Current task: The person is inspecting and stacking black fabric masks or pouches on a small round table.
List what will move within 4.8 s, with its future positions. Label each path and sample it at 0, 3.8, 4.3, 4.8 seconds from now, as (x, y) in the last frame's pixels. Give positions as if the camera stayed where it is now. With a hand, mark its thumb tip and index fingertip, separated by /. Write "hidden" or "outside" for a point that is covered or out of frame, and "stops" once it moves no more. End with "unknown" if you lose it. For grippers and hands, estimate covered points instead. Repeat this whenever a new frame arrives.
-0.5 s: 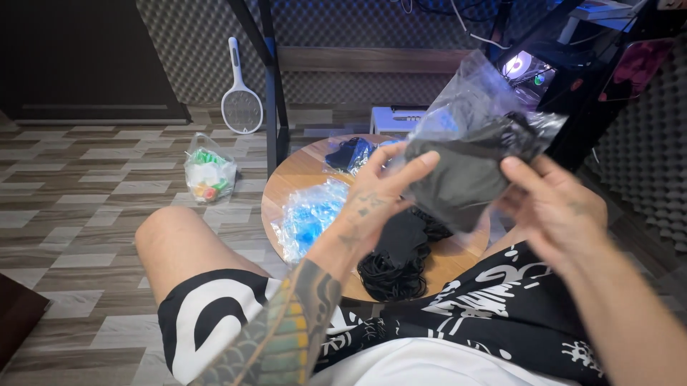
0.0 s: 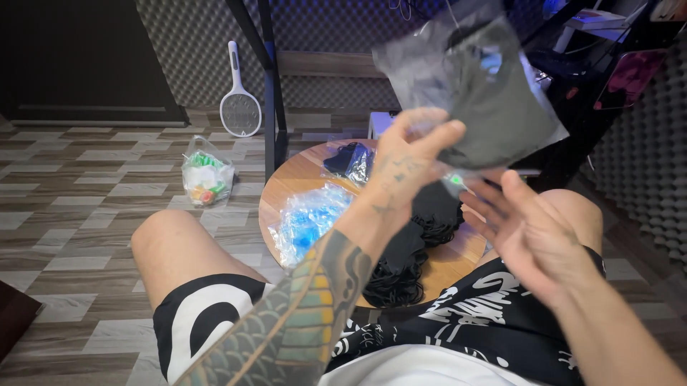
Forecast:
left hand: (460, 126)/(449, 115) (347, 244)/(351, 242) (373, 225)/(373, 224) (453, 168)/(441, 177)

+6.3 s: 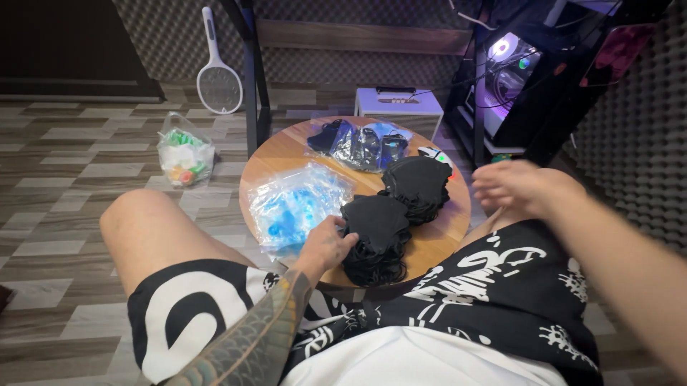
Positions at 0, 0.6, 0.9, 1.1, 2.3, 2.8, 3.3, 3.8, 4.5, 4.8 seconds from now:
bunch of black fabric masks: (415, 181) (415, 181) (417, 177) (417, 173) (378, 189) (379, 191) (369, 222) (368, 222) hidden hidden
small stack of black fabric masks: hidden hidden hidden hidden hidden hidden hidden (371, 216) (383, 206) (356, 204)
left hand: (358, 235)/(342, 226) (340, 237)/(339, 232) (337, 237)/(338, 233) (338, 237)/(338, 233) (378, 159)/(343, 152) (372, 153)/(355, 151) (342, 225)/(330, 211) (331, 220)/(335, 215) (341, 205)/(336, 207) (358, 191)/(350, 202)
right hand: (475, 178)/(478, 177) (439, 167)/(457, 154) (427, 178)/(442, 161) (427, 178)/(448, 160) (403, 160)/(398, 153) (384, 160)/(402, 161) (381, 209)/(398, 199) (393, 221)/(411, 208) (416, 191)/(421, 187) (390, 190)/(393, 189)

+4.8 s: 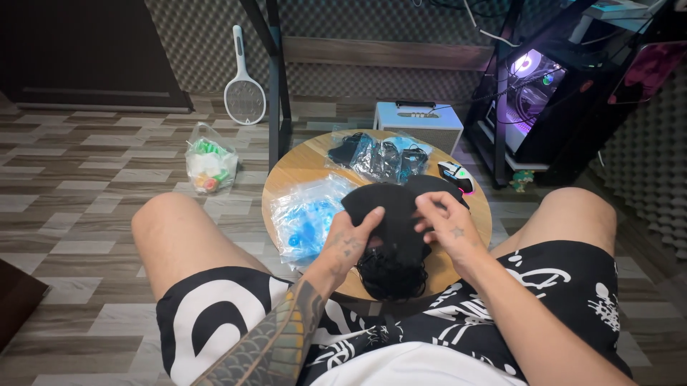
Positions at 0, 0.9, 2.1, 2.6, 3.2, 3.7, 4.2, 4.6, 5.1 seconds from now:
small stack of black fabric masks: (384, 217) (360, 229) (382, 227) (385, 227) (354, 219) (357, 218) (352, 220) (361, 219) (384, 229)
left hand: (389, 204)/(379, 214) (363, 222)/(354, 227) (382, 216)/(379, 218) (386, 218)/(387, 226) (344, 217)/(348, 225) (348, 214)/(354, 221) (336, 216)/(340, 223) (353, 218)/(355, 226) (355, 200)/(373, 220)
right hand: (419, 203)/(421, 203) (422, 235)/(437, 224) (416, 215)/(417, 212) (410, 215)/(409, 227) (426, 229)/(433, 224) (424, 236)/(437, 223) (447, 219)/(452, 217) (419, 213)/(419, 207) (415, 218)/(409, 220)

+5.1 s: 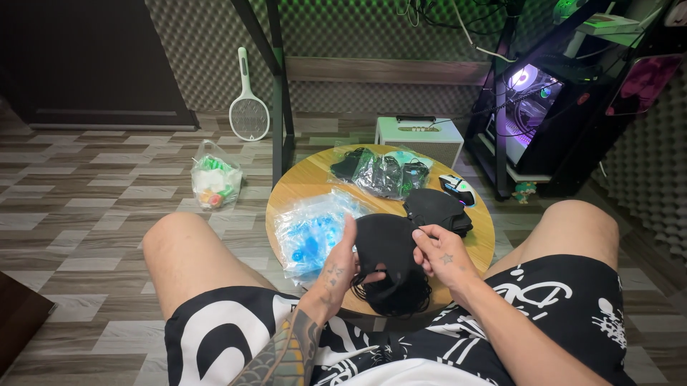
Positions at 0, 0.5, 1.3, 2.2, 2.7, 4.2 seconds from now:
small stack of black fabric masks: (385, 243) (387, 248) (358, 233) (356, 234) (372, 238) (385, 249)
left hand: (356, 215)/(374, 235) (351, 222)/(363, 217) (353, 239)/(353, 239) (353, 238)/(351, 238) (368, 238)/(369, 237) (357, 215)/(362, 213)
right hand: (416, 232)/(410, 234) (414, 233)/(406, 229) (421, 244)/(433, 231) (441, 222)/(449, 219) (404, 220)/(406, 215) (406, 222)/(397, 215)

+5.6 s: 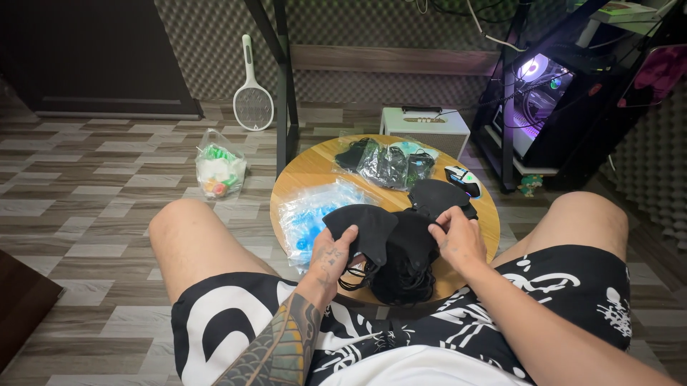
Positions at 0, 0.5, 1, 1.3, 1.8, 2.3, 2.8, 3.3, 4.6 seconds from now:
small stack of black fabric masks: (360, 228) (378, 230) (388, 232) (388, 235) (392, 236) (373, 227) (369, 228) (368, 228) (389, 232)
left hand: (357, 223)/(352, 224) (365, 221)/(364, 225) (361, 197)/(375, 217) (375, 210)/(382, 218) (356, 206)/(371, 202) (369, 221)/(369, 224) (363, 223)/(364, 226) (361, 223)/(361, 227) (382, 208)/(377, 212)
right hand: (433, 228)/(441, 224) (415, 212)/(415, 210) (407, 215)/(413, 211) (405, 208)/(400, 203) (412, 210)/(403, 206) (423, 215)/(431, 210) (425, 242)/(439, 228) (432, 234)/(444, 228) (406, 218)/(414, 211)

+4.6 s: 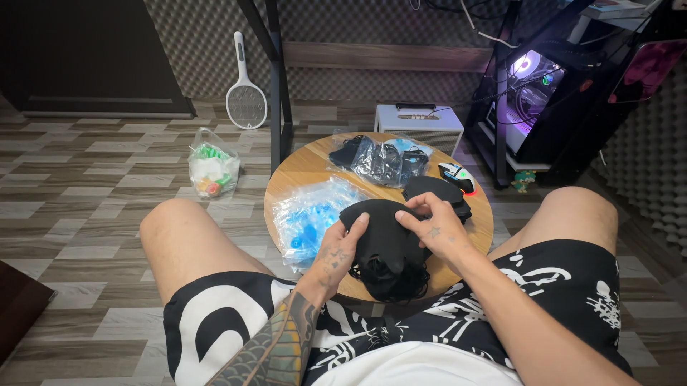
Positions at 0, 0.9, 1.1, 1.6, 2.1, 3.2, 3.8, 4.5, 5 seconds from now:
small stack of black fabric masks: (382, 231) (386, 230) (376, 226) (366, 224) (364, 224) (382, 230) (383, 235) (385, 232) (366, 226)
left hand: (375, 206)/(370, 211) (378, 208)/(376, 212) (371, 219)/(373, 220) (362, 220)/(362, 220) (359, 219)/(358, 222) (375, 212)/(377, 221) (372, 208)/(374, 214) (382, 224)/(379, 225) (361, 222)/(358, 225)
right hand: (399, 216)/(408, 209) (406, 208)/(399, 202) (409, 200)/(402, 200) (420, 238)/(434, 221) (426, 230)/(432, 226) (410, 215)/(409, 208) (402, 213)/(397, 213) (407, 200)/(398, 207) (418, 237)/(432, 222)

